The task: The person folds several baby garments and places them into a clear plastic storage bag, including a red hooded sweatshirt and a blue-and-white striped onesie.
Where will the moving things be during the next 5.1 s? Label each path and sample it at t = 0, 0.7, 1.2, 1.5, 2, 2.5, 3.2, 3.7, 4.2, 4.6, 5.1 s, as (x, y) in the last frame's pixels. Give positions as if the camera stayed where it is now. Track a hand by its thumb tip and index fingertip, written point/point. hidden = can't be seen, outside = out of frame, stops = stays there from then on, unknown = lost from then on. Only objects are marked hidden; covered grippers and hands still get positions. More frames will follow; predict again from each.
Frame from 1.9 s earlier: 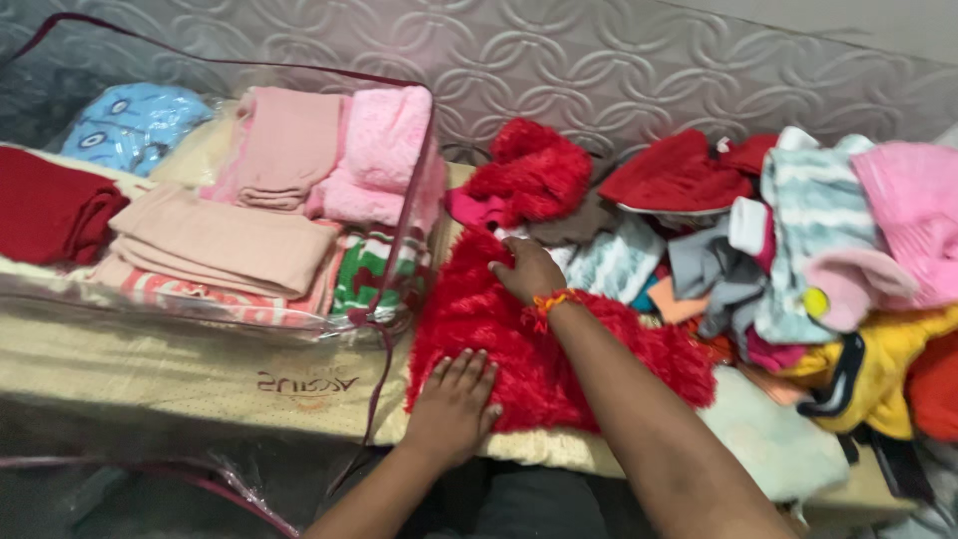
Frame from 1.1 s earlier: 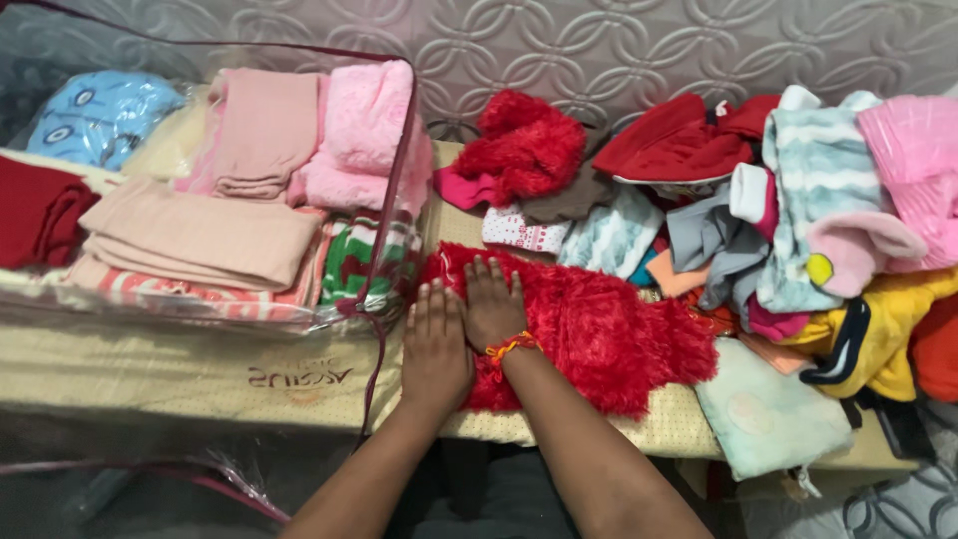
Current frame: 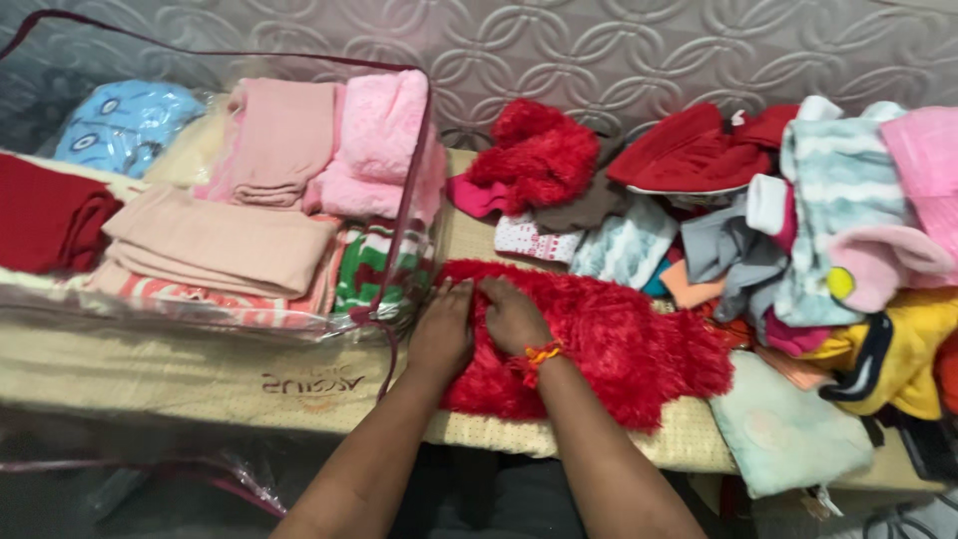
fuzzy red baby sweater: (576, 344) (580, 346) (570, 334) (564, 336) (550, 338) (544, 335) (541, 342) (507, 324) (488, 323) (478, 330) (478, 338)
left hand: (464, 316)/(467, 281) (465, 312)/(467, 284) (491, 329)/(489, 302) (501, 323)/(493, 291) (645, 407)/(630, 350) (528, 415)/(525, 350) (504, 345)/(488, 301) (464, 333)/(467, 307) (441, 307)/(454, 310) (440, 314)/(422, 322) (449, 359)/(414, 370)
right hand: (489, 305)/(475, 276) (508, 351)/(537, 308) (510, 361)/(524, 327) (674, 362)/(691, 370) (672, 339)/(680, 335) (586, 357)/(597, 328) (617, 325)/(623, 321) (460, 289)/(485, 260) (445, 363)/(453, 311) (460, 314)/(478, 266) (449, 270)/(463, 254)

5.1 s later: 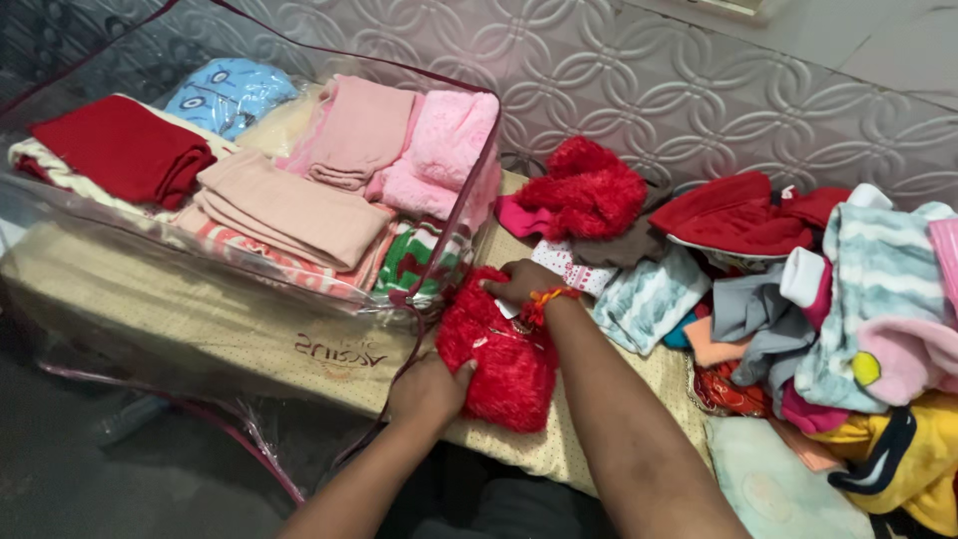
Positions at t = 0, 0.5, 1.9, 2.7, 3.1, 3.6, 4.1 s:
fuzzy red baby sweater: (501, 352) (530, 385) (575, 412) (551, 413) (557, 417) (584, 397) (652, 412)
left hand: (472, 364)/(436, 369) (509, 319)/(483, 295) (547, 379)/(533, 338) (506, 373)/(486, 332) (529, 380)/(499, 335) (524, 343)/(504, 340) (598, 379)/(553, 341)
right hand: (487, 283)/(501, 272) (614, 368)/(617, 369) (583, 346)/(595, 321) (584, 343)/(593, 322) (615, 388)/(633, 376) (638, 393)/(620, 396) (688, 399)/(713, 382)

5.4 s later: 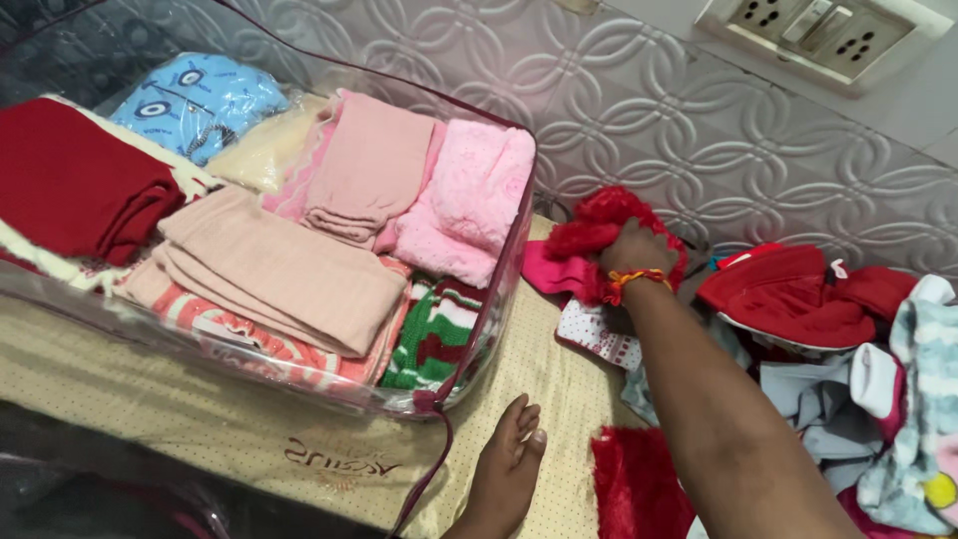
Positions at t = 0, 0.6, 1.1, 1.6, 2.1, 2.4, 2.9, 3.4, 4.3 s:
fuzzy red baby sweater: (636, 482) (636, 482) (636, 482) (636, 482) (636, 482) (636, 482) (636, 482) (636, 482) (664, 513)
fuzzy red baby pants: (611, 237) (594, 483) (520, 515) outside (516, 515) (613, 467) (644, 507) (650, 509) (727, 532)
left hand: (542, 435)/(524, 399) (482, 413)/(558, 433) (482, 435)/(537, 451) (518, 471)/(561, 481) outside/(510, 510) (503, 494)/(501, 457) (538, 505)/(519, 446) (529, 457)/(509, 454) (694, 529)/(683, 473)
right hand: (589, 254)/(630, 224) (679, 483)/(662, 455) (593, 463)/(591, 465) (604, 433)/(612, 408) (546, 417)/(568, 369) (710, 386)/(696, 377) (743, 509)/(743, 498) (757, 503)/(798, 493) (743, 518)/(786, 501)

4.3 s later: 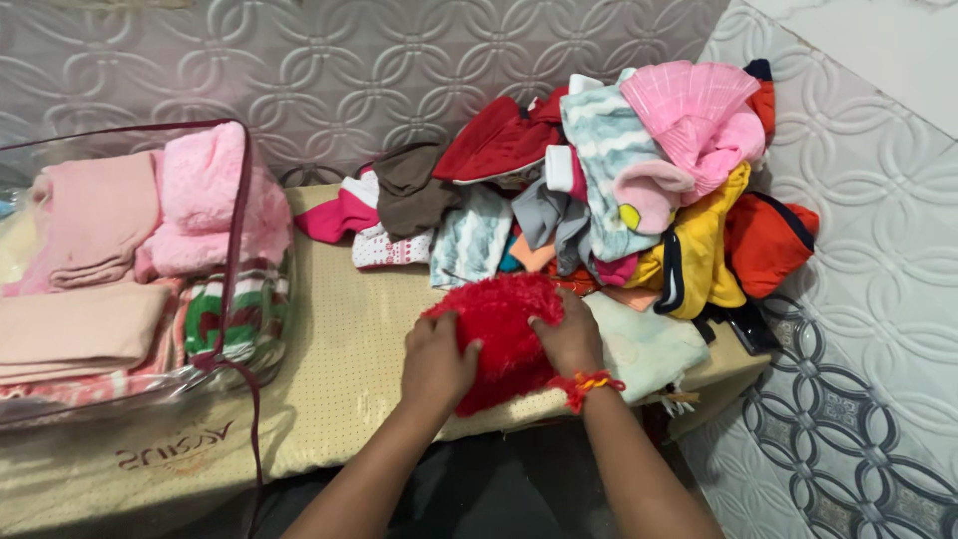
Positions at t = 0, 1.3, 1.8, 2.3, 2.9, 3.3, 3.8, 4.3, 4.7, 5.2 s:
fuzzy red baby sweater: (506, 356) (380, 328) (98, 288) outside outside outside outside outside outside outside
fuzzy red baby pants: (501, 332) (399, 303) (93, 275) (13, 227) outside outside outside outside outside outside
left hand: (476, 344)/(451, 311) (394, 311)/(384, 299) (171, 302)/(156, 332) (92, 263)/(99, 254) outside outside outside outside outside outside
right hand: (529, 320)/(560, 290) (460, 262)/(458, 266) (122, 235)/(159, 219) (143, 190)/(161, 172) outside outside outside outside outside outside

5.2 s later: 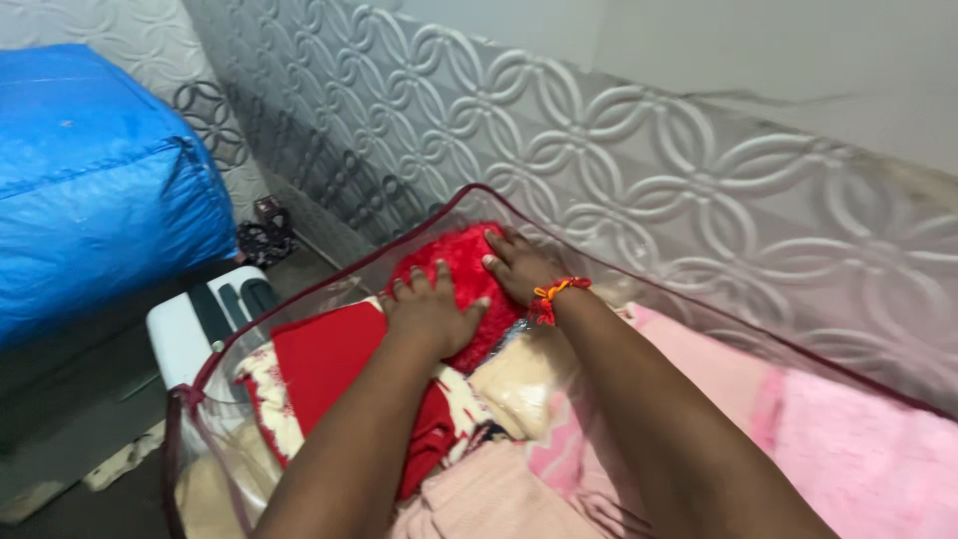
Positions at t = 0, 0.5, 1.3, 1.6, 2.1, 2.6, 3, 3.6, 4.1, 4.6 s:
fuzzy red baby sweater: (464, 296) (461, 288) (614, 520) stops
left hand: (488, 300)/(439, 258) (530, 320)/(509, 241) (693, 379)/(668, 294) outside outside outside outside outside outside outside
right hand: (488, 263)/(490, 232) (574, 472)/(581, 395) outside outside unknown

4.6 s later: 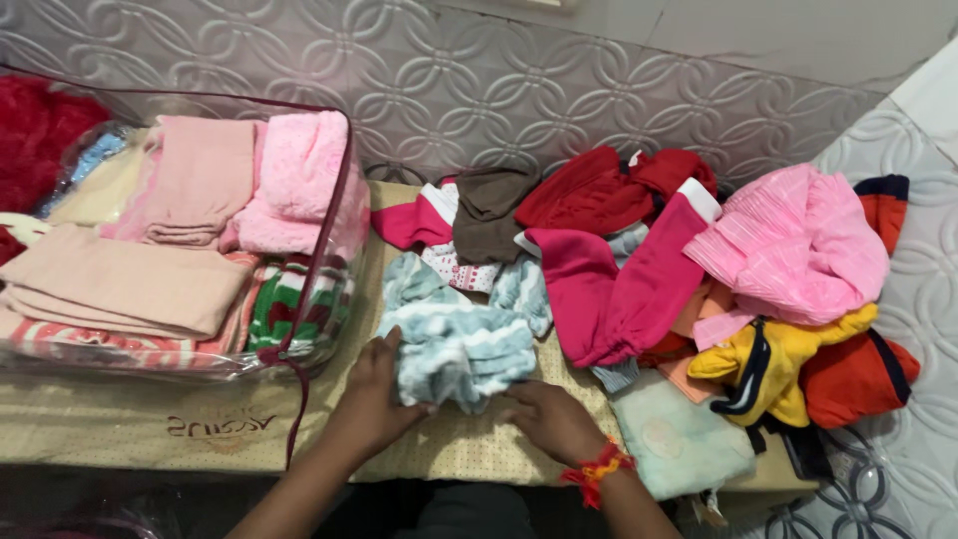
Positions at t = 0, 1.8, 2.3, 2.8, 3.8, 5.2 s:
blue-and-white striped hooded onesie: (457, 347) (680, 171) (697, 320) (585, 380) (481, 333) (498, 407)
small pink cap with yellow spots: hidden (387, 459) (424, 390) (507, 156) stops
left hand: (430, 409)/(393, 325) (489, 28)/outside (413, 359)/(421, 339) (518, 381)/(538, 297) (397, 361)/(393, 308) (362, 418)/(358, 407)
right hand: (509, 414)/(508, 391) outside (779, 225)/(764, 189) (644, 396)/(630, 361) (588, 350)/(594, 326) (720, 413)/(757, 410)

